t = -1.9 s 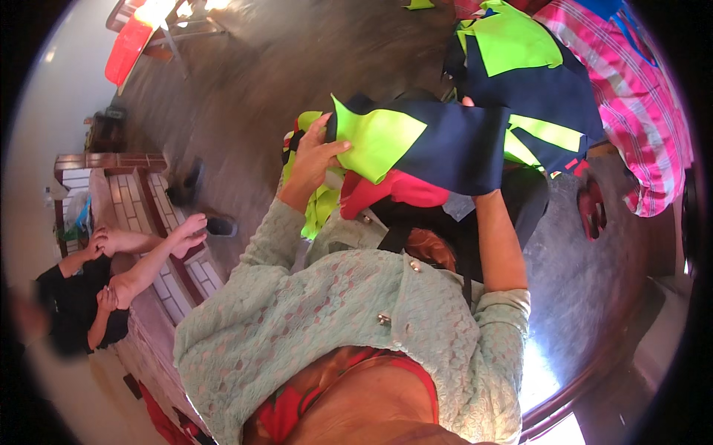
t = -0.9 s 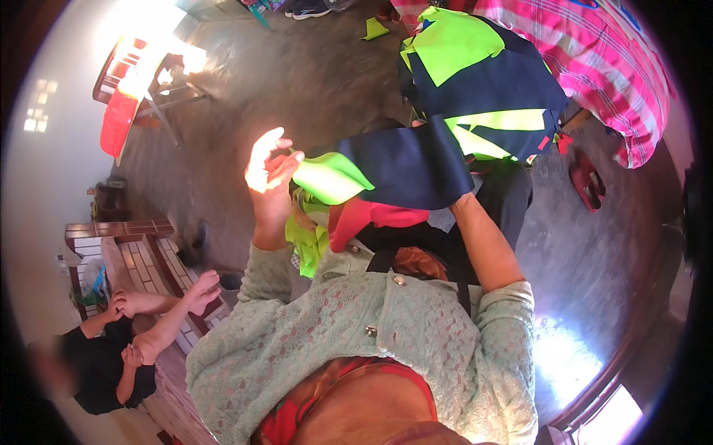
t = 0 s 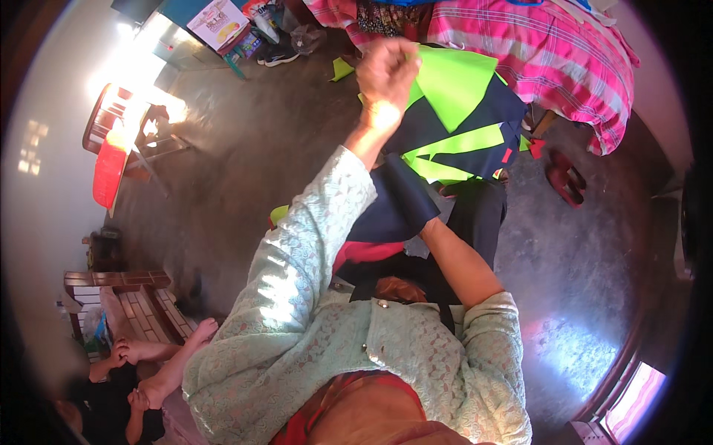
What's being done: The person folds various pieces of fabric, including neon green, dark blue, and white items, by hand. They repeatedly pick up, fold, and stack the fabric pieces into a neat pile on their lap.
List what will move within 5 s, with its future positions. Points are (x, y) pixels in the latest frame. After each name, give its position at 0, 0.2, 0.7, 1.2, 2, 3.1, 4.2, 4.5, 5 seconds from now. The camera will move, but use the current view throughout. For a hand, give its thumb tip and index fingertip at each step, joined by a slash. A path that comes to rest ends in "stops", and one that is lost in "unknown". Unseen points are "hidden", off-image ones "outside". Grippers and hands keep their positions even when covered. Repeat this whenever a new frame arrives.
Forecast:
neon green fabric piece: (452, 85) (441, 108) (438, 115) stops
dark blue fabric piece: hidden hidden hidden hidden hidden (380, 194) (366, 187) (376, 186) (372, 194)
dark blue fabric piece: (396, 202) (400, 204) (387, 199) (376, 201) (346, 196) (338, 187) (339, 184) (327, 170) (338, 174)
left hand: (419, 63)/(414, 54) (420, 117)/(419, 107) (401, 128)/(403, 113) (335, 190)/(324, 175) (399, 221)/(402, 194) (372, 206)/(367, 175) (342, 177)/(349, 178) (334, 168)/(339, 198) (340, 172)/(350, 186)
right hand: (393, 165)/(380, 161) (394, 174)/(383, 163) (396, 163)/(378, 162) (400, 162)/(379, 163) (385, 188)/(382, 164) (406, 159)/(379, 166) (393, 179)/(377, 169) (411, 169)/(387, 169) (385, 194)/(381, 185)

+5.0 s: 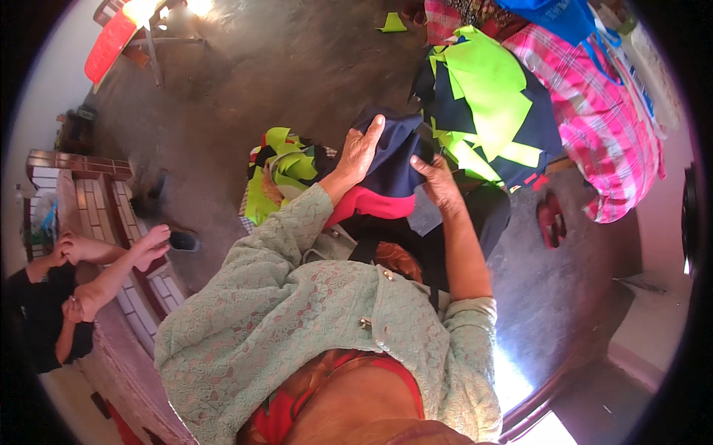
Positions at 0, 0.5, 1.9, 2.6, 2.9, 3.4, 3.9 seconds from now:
dark blue fabric piece: (399, 154) (459, 127) (540, 108) (546, 91) (528, 113) (530, 129) (530, 109)
dark blue fabric piece: (373, 120) (362, 115) (384, 132) (376, 131) (378, 129) (380, 128) (386, 129)
left hand: (379, 119)/(379, 136) (338, 93)/(349, 112) (401, 149)/(397, 135) (394, 147)/(388, 127) (395, 148)/(392, 131) stops
right hand: (412, 159)/(409, 148) (538, 128)/(528, 112) (569, 129)/(566, 127) (584, 100)/(580, 92) (543, 149)/(538, 143) (534, 172)/(532, 165) (509, 141)/(532, 123)

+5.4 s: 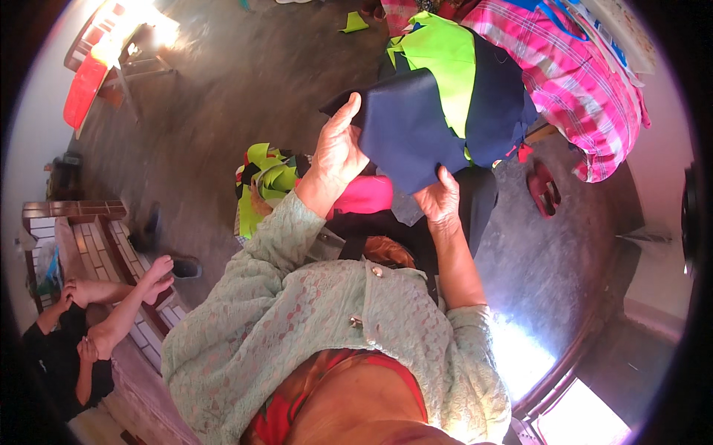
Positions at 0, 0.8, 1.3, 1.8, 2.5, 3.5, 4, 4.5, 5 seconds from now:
dark blue fabric piece: (403, 128) (394, 113) (430, 77) (438, 78) (439, 78) (430, 89) stops
left hand: (348, 96)/(373, 97) (340, 84)/(339, 72) (403, 14)/(407, 12) (443, 19)/(443, 15) (433, 29)/(437, 8) (315, 125)/(318, 115) (330, 186)/(326, 165) (276, 203)/(263, 194) (281, 188)/(259, 186)
right hand: (442, 168)/(431, 142) (465, 166)/(471, 148) (449, 162)/(450, 147) (442, 148)/(450, 144) (441, 148)/(447, 141) (450, 147)/(464, 139) (338, 209)/(328, 176) (329, 214)/(317, 193) (330, 215)/(319, 196)

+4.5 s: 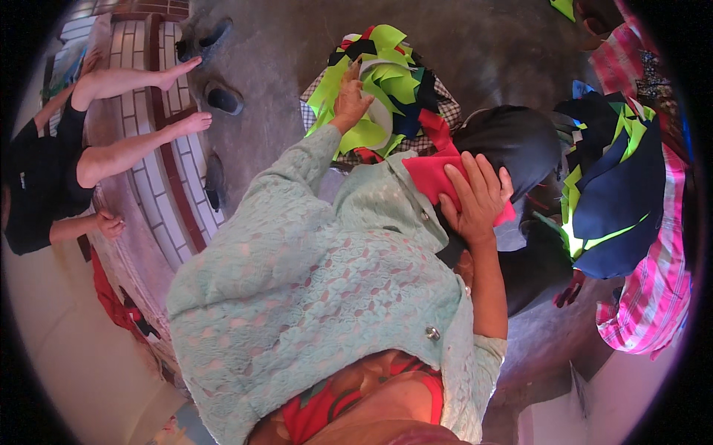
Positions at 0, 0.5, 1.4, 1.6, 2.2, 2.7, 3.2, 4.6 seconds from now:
neon green fabric scraps: (381, 80) (387, 77) (346, 74) (362, 50) (606, 141) (531, 170) (502, 143) (498, 139)
light gray fabric piece: hidden hidden (349, 121) (332, 2) (446, 69) (553, 192) (528, 170) (517, 151)
round white fabric piece: hidden hidden hidden hidden hidden (506, 218) (491, 200) (484, 188)
left hand: (372, 98)/(364, 79) (386, 85)/(365, 66) (330, 67)/(336, 61) (334, 40)/(342, 30) (487, 30)/(547, 30) (488, 79)/(508, 77) (466, 86)/(471, 74) (485, 108)/(484, 110)
right hand: (442, 193)/(450, 166) (443, 197)/(449, 171) (444, 186)/(449, 161) (446, 183)/(452, 158) (559, 215)/(532, 155) (557, 220)/(580, 198) (538, 193)/(539, 179) (543, 193)/(527, 184)

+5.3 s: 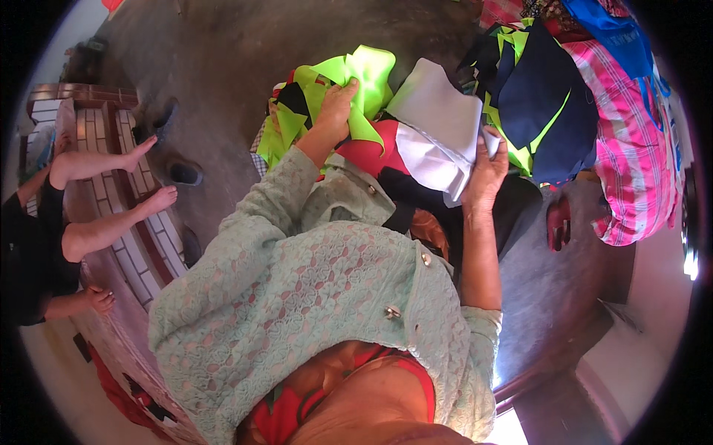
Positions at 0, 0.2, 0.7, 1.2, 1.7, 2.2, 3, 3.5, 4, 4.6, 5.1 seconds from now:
neon green fabric scraps: (365, 83) (364, 86) (403, 104) (429, 150) (428, 149) (432, 152) (435, 152) (434, 152) (431, 150) stops
light gray fabric piece: (440, 106) (443, 98) (507, 92) (656, 99) hidden (607, 63) (614, 77) (614, 77) (614, 77) (611, 65) (570, 57)
round white fabric piece: (432, 161) (451, 167) (522, 155) (657, 176) hidden (592, 137) (609, 174) (664, 138) (552, 119) stops
left hand: (355, 76)/(360, 81) (360, 74)/(370, 87) (390, 118)/(396, 108) (416, 159)/(423, 146) (420, 161)/(422, 142) (421, 165)/(423, 142) (418, 153)/(428, 142) (416, 149)/(426, 139) (415, 149)/(425, 138) (427, 171)/(421, 139) (420, 157)/(419, 137)
right hand: (478, 137)/(486, 128) (500, 114)/(509, 107) (565, 108)/(571, 103) unknown

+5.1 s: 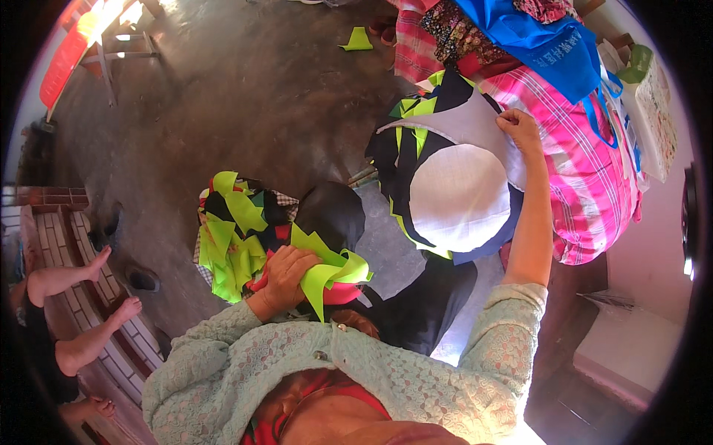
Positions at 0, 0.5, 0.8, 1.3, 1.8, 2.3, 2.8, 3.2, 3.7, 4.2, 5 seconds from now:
neon green fabric scraps: (329, 268) (330, 268) (327, 268) (326, 267) (323, 266) (326, 270) (332, 247) (332, 245) (352, 249) (344, 253) (384, 261)
light gray fabric piece: (468, 120) (469, 105) (473, 109) stops
round white fabric piece: (459, 197) (459, 197) (459, 197) (458, 192) (454, 157) (454, 164) (453, 172) stops
left hand: (323, 277)/(317, 261) (321, 277)/(316, 260) (321, 278)/(315, 260) (312, 270)/(313, 259) (314, 272)/(314, 260) (309, 270)/(314, 260) (308, 249)/(316, 244) (317, 249)/(333, 246) (327, 241)/(343, 244) (340, 254)/(349, 254) (334, 245)/(356, 254)
right hand: (498, 119)/(501, 117) (497, 98)/(504, 90) (518, 125)/(522, 112) (494, 174)/(506, 169) (484, 119)/(497, 109) unknown

